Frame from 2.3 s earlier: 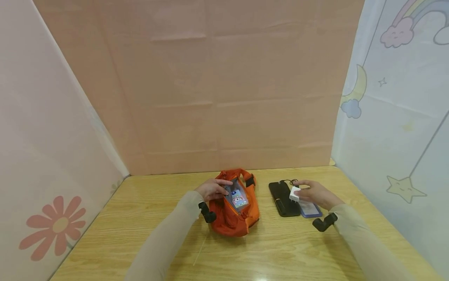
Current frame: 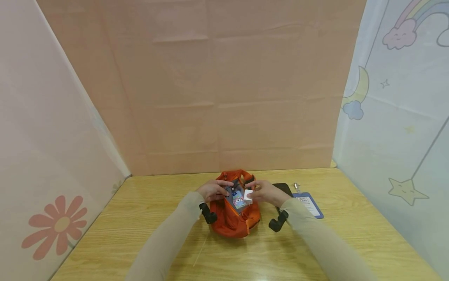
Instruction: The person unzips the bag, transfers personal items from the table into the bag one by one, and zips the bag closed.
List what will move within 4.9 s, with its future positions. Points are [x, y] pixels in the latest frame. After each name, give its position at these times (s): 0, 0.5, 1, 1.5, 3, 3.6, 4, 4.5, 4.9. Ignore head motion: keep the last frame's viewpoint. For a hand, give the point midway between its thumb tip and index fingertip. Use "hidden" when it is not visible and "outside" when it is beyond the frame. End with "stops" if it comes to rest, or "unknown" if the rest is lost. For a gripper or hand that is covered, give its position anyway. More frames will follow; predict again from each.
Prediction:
white charger with black cable: [248, 194] [244, 196] [240, 196] [238, 197] stops
right hand: [250, 193] [245, 194] [242, 197] [240, 197] [238, 199] [239, 200] [243, 194] [271, 179] [282, 187]

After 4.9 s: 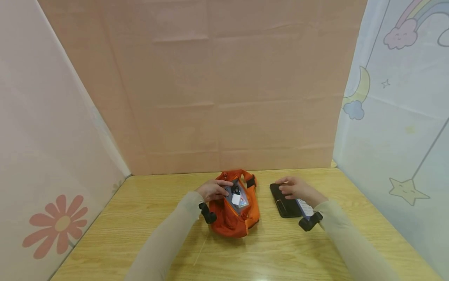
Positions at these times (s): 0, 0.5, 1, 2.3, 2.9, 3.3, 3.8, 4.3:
black lipstick tube: [281, 208] [281, 208] [282, 208] [277, 199] [263, 194] [253, 193] [246, 196] [245, 198]
right hand: [282, 187] [281, 200] [282, 202] [278, 196] [263, 189] [254, 187] [247, 191] [245, 194]

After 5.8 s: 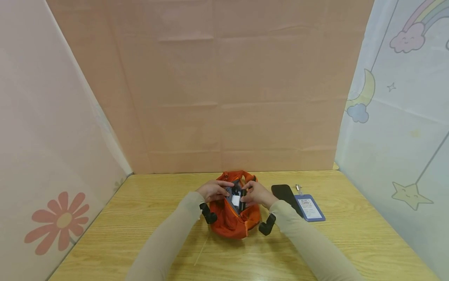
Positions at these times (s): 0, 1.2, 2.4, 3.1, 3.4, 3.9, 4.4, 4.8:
right hand: [245, 197] [246, 204] [246, 210] [246, 205] [251, 198] [287, 186] [311, 188] [312, 197]

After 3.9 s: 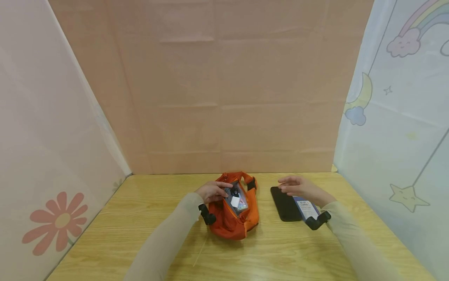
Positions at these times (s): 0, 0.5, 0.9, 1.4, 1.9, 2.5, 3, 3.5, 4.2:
blue ID badge holder: [307, 209] [307, 209] [307, 209] [310, 210] [311, 213] [316, 215] [313, 207] [303, 200] [283, 192]
right hand: [286, 187] [310, 189] [310, 199] [311, 205] [314, 208] [318, 207] [318, 198] [309, 189] [288, 182]

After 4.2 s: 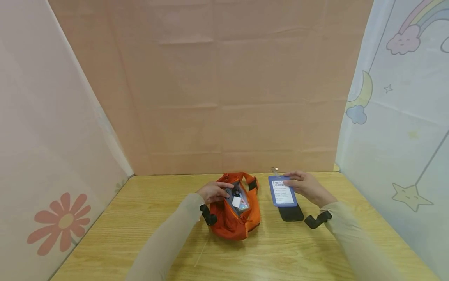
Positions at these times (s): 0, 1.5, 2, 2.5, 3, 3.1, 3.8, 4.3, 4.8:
blue ID badge holder: [283, 191] [249, 204] [247, 206] [245, 204] [242, 202] [242, 202] stops
right hand: [288, 182] [253, 194] [250, 195] [248, 194] [247, 194] [246, 194] [243, 194] [244, 190] [248, 193]

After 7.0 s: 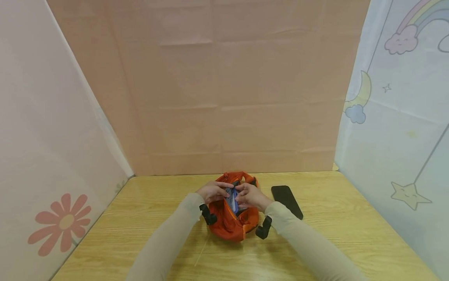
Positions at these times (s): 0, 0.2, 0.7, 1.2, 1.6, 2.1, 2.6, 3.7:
right hand: [239, 195] [239, 198] [239, 198] [263, 173] [285, 164] [290, 186] [284, 199] [291, 198]

